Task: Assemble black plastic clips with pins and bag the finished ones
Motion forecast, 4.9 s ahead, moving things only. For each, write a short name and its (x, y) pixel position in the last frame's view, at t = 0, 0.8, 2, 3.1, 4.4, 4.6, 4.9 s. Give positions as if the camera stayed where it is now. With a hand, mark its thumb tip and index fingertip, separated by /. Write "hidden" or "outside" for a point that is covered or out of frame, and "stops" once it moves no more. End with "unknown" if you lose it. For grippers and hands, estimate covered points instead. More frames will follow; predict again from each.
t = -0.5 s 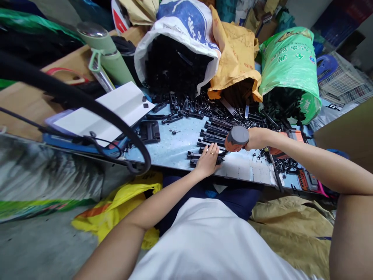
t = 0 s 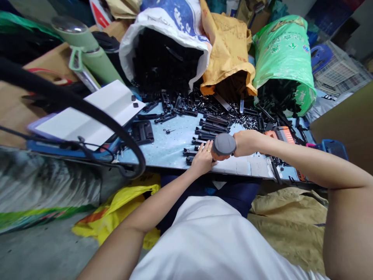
orange cordless drill: (223, 147) (299, 161) (304, 161) stops
bunch of assembled black clips: (207, 138) (213, 143) (204, 160) hidden hidden hidden hidden
yellow plastic bag: (117, 210) (117, 210) (117, 210) (105, 232) (137, 197) stops
wide black plastic clip plate: hidden hidden hidden hidden (228, 144) (236, 154) (231, 150)
left hand: (216, 162)/(216, 149) (218, 162)/(216, 160) (194, 168)/(200, 167) (126, 191)/(131, 189) (211, 153)/(212, 148) (209, 153)/(211, 148) (220, 153)/(221, 149)
right hand: (235, 154)/(234, 151) (296, 150)/(298, 151) (203, 151)/(202, 142) (145, 198)/(145, 187) (229, 148)/(223, 140) (235, 153)/(230, 149) (228, 149)/(225, 144)

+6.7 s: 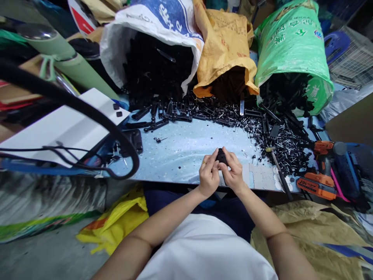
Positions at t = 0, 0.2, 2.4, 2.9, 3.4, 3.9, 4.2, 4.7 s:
wide black plastic clip plate: (223, 158) (224, 158) (210, 161) (206, 166) (201, 167) (201, 170) (203, 169) (207, 169)
long black plastic clip arm: hidden hidden hidden (230, 174) (227, 175) (225, 175) (227, 173) (238, 176)
left hand: (216, 162)/(219, 148) (215, 160)/(221, 150) (221, 166)/(221, 159) (223, 176)/(220, 165) (220, 183)/(215, 164) (221, 178)/(214, 167) (223, 180)/(216, 169) (254, 157)/(255, 157)

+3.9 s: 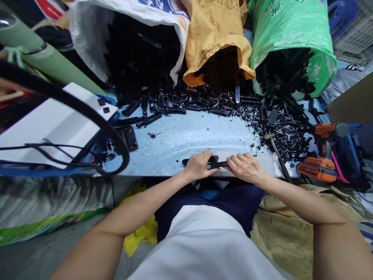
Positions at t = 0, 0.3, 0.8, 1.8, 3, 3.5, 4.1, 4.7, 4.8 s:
wide black plastic clip plate: (200, 161) (202, 160) (206, 160) (213, 159) (206, 153) (206, 155) (216, 160) stops
long black plastic clip arm: (224, 164) (226, 163) (238, 165) (238, 165) hidden hidden (231, 168) stops
left hand: (219, 167)/(212, 158) (222, 169)/(214, 159) (253, 145)/(254, 144) (196, 158)/(199, 157) (210, 163)/(205, 161) (205, 161)/(203, 160) (209, 170)/(212, 162) (217, 154)/(209, 157) (217, 154)/(209, 157)
right hand: (224, 164)/(228, 162) (225, 165)/(231, 162) (259, 156)/(258, 153) (229, 159)/(227, 161) (203, 162)/(197, 158) (202, 157)/(196, 150) (227, 167)/(230, 152) (228, 171)/(239, 168) (224, 171)/(235, 163)

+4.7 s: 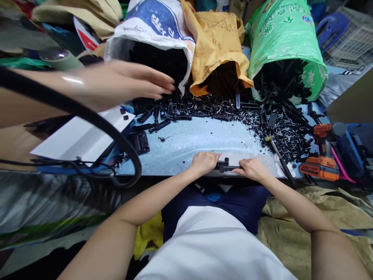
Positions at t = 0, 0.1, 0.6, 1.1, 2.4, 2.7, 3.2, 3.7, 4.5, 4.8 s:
wide black plastic clip plate: (220, 164) (221, 163) (227, 163) (245, 220) (214, 134) stops
long black plastic clip arm: (234, 167) (235, 167) (244, 165) (259, 218) (215, 129) stops
short black plastic link: hidden hidden hidden hidden (174, 123) (200, 142) (214, 151) (214, 149) (205, 170) (205, 170)
wide black plastic clip plate: hidden hidden hidden hidden (220, 147) (221, 156) (223, 151) (221, 156) (217, 161) (216, 161)
left hand: (220, 154)/(213, 159) (220, 155)/(213, 159) (225, 153)/(217, 159) (234, 195)/(229, 199) (172, 127)/(172, 121) (198, 144)/(202, 140) (214, 155)/(216, 147) (209, 151)/(214, 143) (204, 161)/(197, 152) (204, 162)/(199, 153)
right hand: (231, 171)/(241, 169) (227, 170)/(237, 164) (229, 172)/(235, 159) (270, 207)/(261, 202) (223, 149)/(226, 138) (220, 159)/(218, 150) (216, 156)/(210, 144) (215, 153)/(210, 141) (283, 116)/(287, 112) (282, 118)/(284, 116)

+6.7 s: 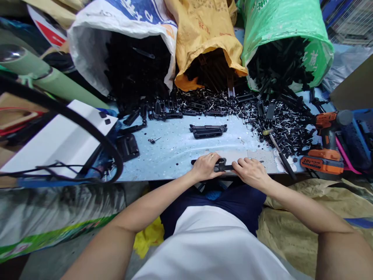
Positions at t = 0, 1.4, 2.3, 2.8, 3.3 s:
wide black plastic clip plate: (209, 162) (219, 158) (219, 157) (213, 157) (212, 158)
long black plastic clip arm: (233, 166) (213, 129) stops
left hand: (225, 173)/(220, 161) (225, 125)/(228, 124) (201, 158)/(207, 155) (207, 164)/(202, 165) (213, 168)/(212, 171)
right hand: (234, 168)/(233, 166) (247, 126)/(247, 126) (233, 156)/(232, 156) (210, 166)/(205, 153) (206, 161)/(201, 154)

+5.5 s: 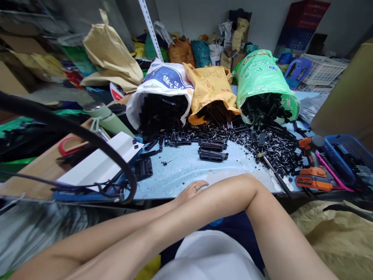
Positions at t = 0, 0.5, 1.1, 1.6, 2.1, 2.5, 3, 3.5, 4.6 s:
short black plastic link: hidden hidden hidden (186, 146) (202, 170) (201, 173) (211, 173) (212, 169) hidden
wide black plastic clip plate: hidden hidden hidden hidden (237, 126) (238, 173) (225, 175) (219, 169) (222, 179)

